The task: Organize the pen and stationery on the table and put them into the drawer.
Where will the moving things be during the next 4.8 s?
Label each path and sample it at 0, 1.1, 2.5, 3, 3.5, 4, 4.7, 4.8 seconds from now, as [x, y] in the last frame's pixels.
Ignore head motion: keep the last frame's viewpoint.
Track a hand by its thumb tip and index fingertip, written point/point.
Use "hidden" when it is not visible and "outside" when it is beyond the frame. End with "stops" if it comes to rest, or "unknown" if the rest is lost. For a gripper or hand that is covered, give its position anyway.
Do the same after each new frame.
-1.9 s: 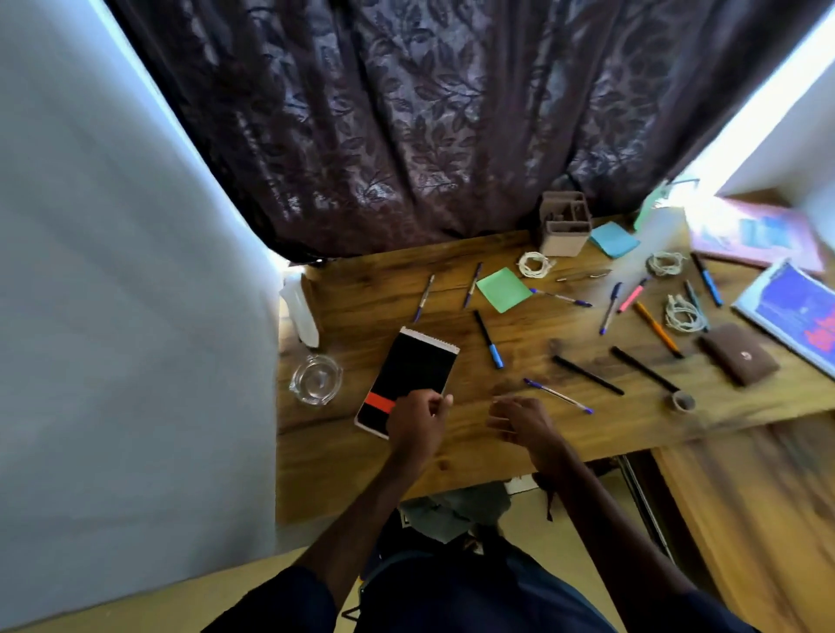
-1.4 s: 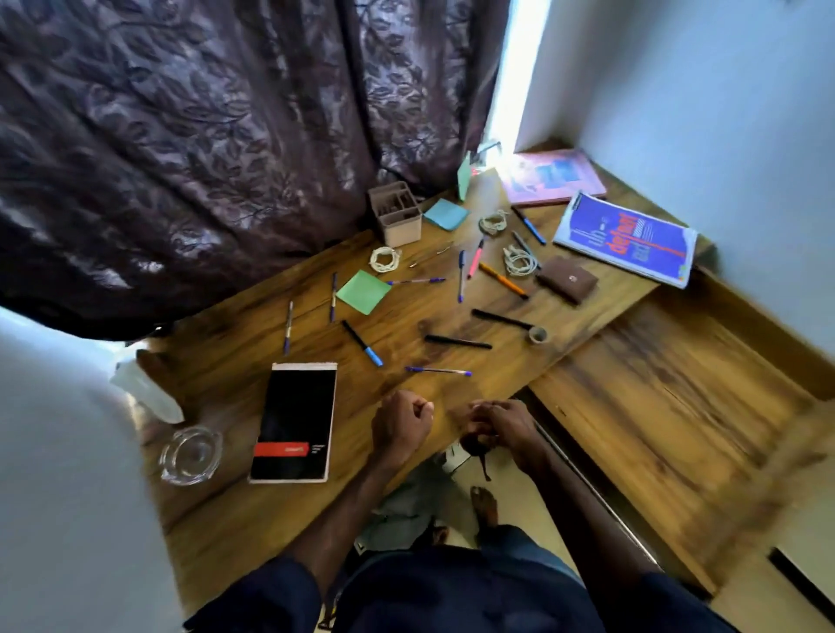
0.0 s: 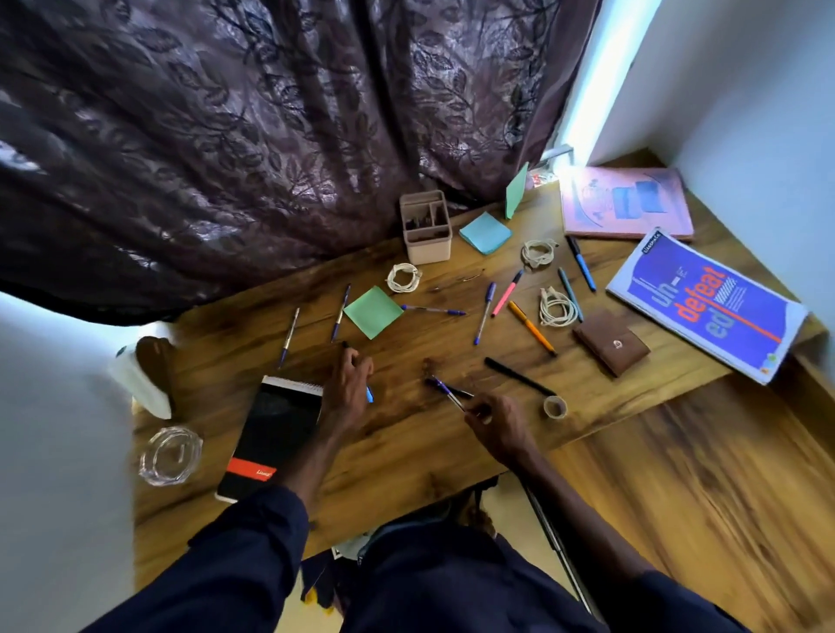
black pen with light blue cap: [359, 375] [615, 538] hidden [594, 518] stops
clear ballpoint pen with blue ends: [455, 399] [646, 510] [603, 519] stops
slim black pen: [450, 389] [450, 389] [450, 389] [450, 389] [459, 392] [460, 384] [491, 388] [519, 396]
black pen: [519, 377] [519, 377] [519, 377] [519, 377] [519, 377] [519, 377] [528, 352] [562, 358]
left hand: [363, 405]/[373, 380] [638, 532]/[632, 532] unknown
right hand: [470, 421]/[468, 414] [648, 531]/[652, 527] [619, 532]/[622, 535] [621, 475]/[624, 474] [487, 411]/[489, 395] [477, 404]/[480, 400] [530, 358]/[530, 353] [562, 365]/[563, 359]

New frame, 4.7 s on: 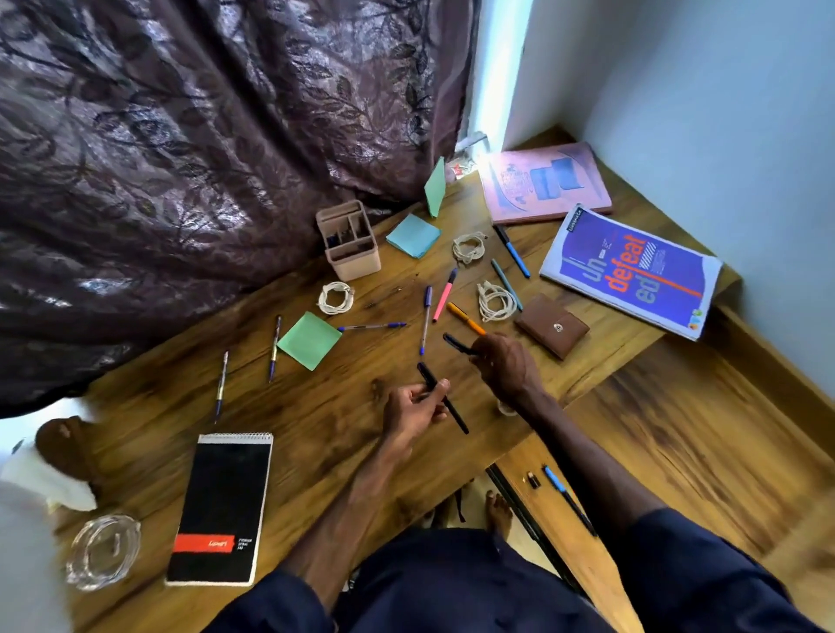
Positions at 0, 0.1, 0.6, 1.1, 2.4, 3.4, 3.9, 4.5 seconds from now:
slim black pen: [442, 398] [471, 401] [606, 495] [583, 506] [612, 503] [595, 490] stops
black pen: [472, 354] [505, 355] [647, 473] [628, 515] [620, 482] [612, 484] [600, 473] hidden
left hand: [447, 383]/[444, 392] [477, 385]/[473, 395] [622, 487]/[606, 489] [602, 499]/[589, 492] [601, 478]/[598, 480] [576, 487]/[573, 482] [576, 482]/[573, 478] [458, 364]/[457, 365]
right hand: [475, 361]/[474, 355] [506, 363]/[506, 357] [646, 486]/[649, 481] [634, 519]/[636, 517] [628, 495]/[627, 483] [617, 491]/[619, 492] [603, 469]/[609, 466] [486, 343]/[487, 331]

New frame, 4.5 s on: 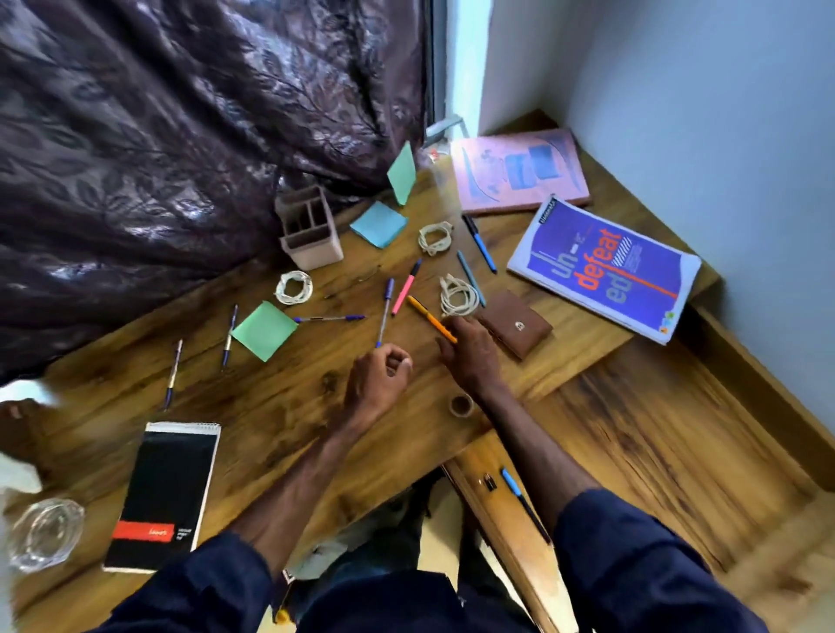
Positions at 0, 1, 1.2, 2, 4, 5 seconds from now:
orange pen: [432, 320] [545, 391] [588, 450] [569, 479] [571, 472] [571, 472]
pink pen with dark cap: [406, 287] [448, 294] [537, 402] [543, 483] [594, 476] [595, 475]
left hand: [408, 362]/[407, 363] [448, 296]/[439, 303] [542, 404]/[533, 401] [555, 492]/[552, 488] [553, 479]/[550, 474] [396, 312]/[380, 304]
right hand: [440, 341]/[443, 328] [542, 408]/[548, 400] [588, 468]/[593, 461] [584, 497]/[588, 494] [609, 471]/[613, 466] [441, 359]/[440, 354]

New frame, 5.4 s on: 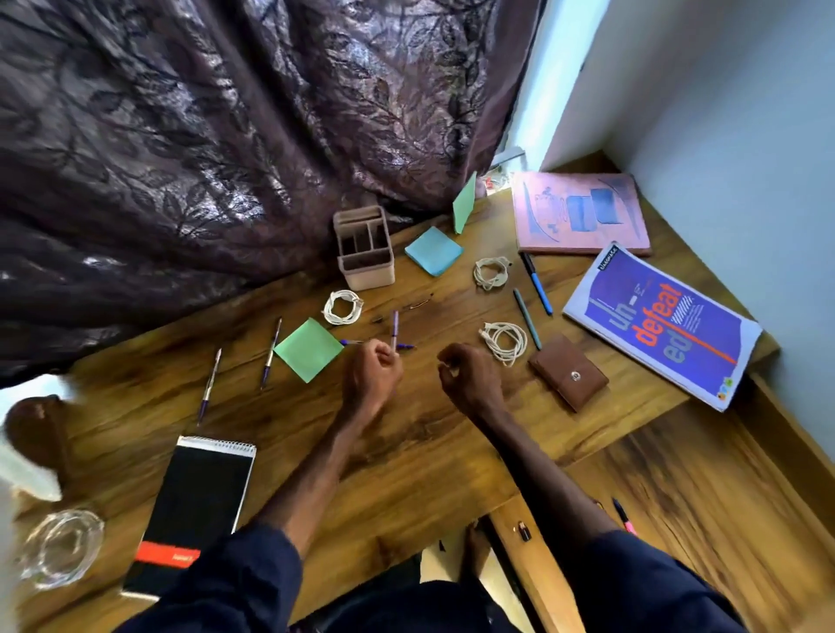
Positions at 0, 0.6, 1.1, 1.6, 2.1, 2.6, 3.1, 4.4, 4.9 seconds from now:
clear ballpoint pen with blue cap: [394, 347] [379, 377] [545, 420] [693, 553] [685, 620] [668, 628] outside outside outside
clear ballpoint pen with dark blue grip: [377, 343] [409, 358] [590, 414] [745, 546] outside outside outside outside outside
left hand: [397, 355]/[394, 354] [383, 383]/[378, 382] [531, 420]/[526, 416] [660, 539]/[652, 531] [642, 600]/[639, 595] [620, 601]/[616, 598] [618, 609]/[613, 604] [607, 626]/[605, 624] [608, 618]/[604, 614]
right hand: [444, 371]/[439, 362] [428, 376]/[431, 375] [624, 437]/[627, 432] [802, 544]/[784, 535] outside outside outside outside outside

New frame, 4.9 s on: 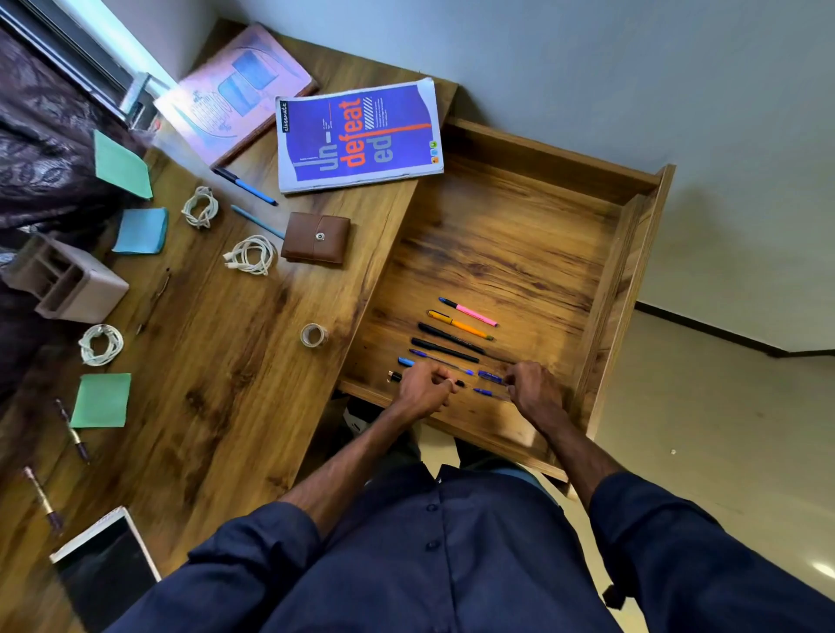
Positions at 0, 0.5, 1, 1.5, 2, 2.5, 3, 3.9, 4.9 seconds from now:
slim teal pen: [258, 222] [258, 222] [258, 222] [248, 218] [250, 212] [209, 243] [224, 267] [428, 312] [466, 349]
blue pen with black cap: [245, 185] [245, 185] [245, 185] [245, 185] [245, 185] [240, 185] [230, 199] [458, 305] [523, 367]
left hand: [452, 382]/[452, 381] [446, 371]/[445, 370] [308, 314]/[314, 309] [213, 293]/[210, 284] [199, 250]/[200, 248] [169, 215]/[189, 225] [192, 244]/[207, 253] [427, 292]/[432, 299] [471, 334]/[474, 345]
right hand: [510, 386]/[506, 389] [489, 362]/[488, 354] [323, 297]/[330, 296] [242, 246]/[256, 251] [239, 216]/[243, 214] [226, 185]/[233, 176] [237, 217]/[239, 208] [458, 318]/[457, 308] [523, 370]/[518, 365]

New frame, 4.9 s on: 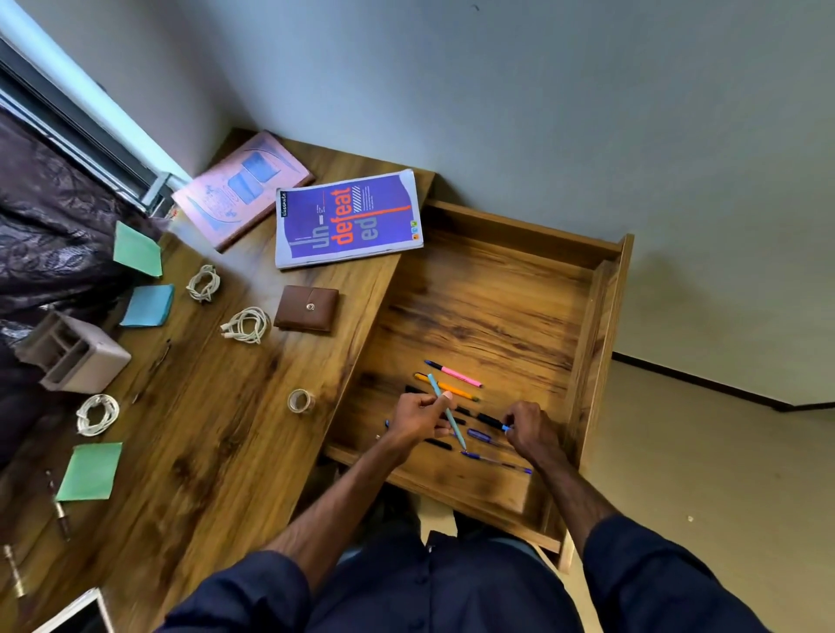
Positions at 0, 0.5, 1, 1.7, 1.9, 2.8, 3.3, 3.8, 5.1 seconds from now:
slim teal pen: [447, 411] [462, 398] [512, 408] [514, 383] [516, 386] [517, 414] stops
left hand: [450, 397]/[454, 407] [464, 390]/[462, 395] [466, 411]/[467, 409] [458, 411]/[461, 411] [459, 410]/[462, 410] [444, 415]/[446, 414] [424, 397]/[428, 394] [285, 380]/[293, 375] [251, 398]/[246, 402]
right hand: [508, 431]/[503, 427] [473, 402]/[474, 398] [518, 413]/[516, 408] [515, 378]/[512, 375] [512, 385]/[513, 375] [518, 416]/[514, 417] [451, 377]/[457, 370] [308, 371]/[316, 364] [267, 390]/[271, 387]

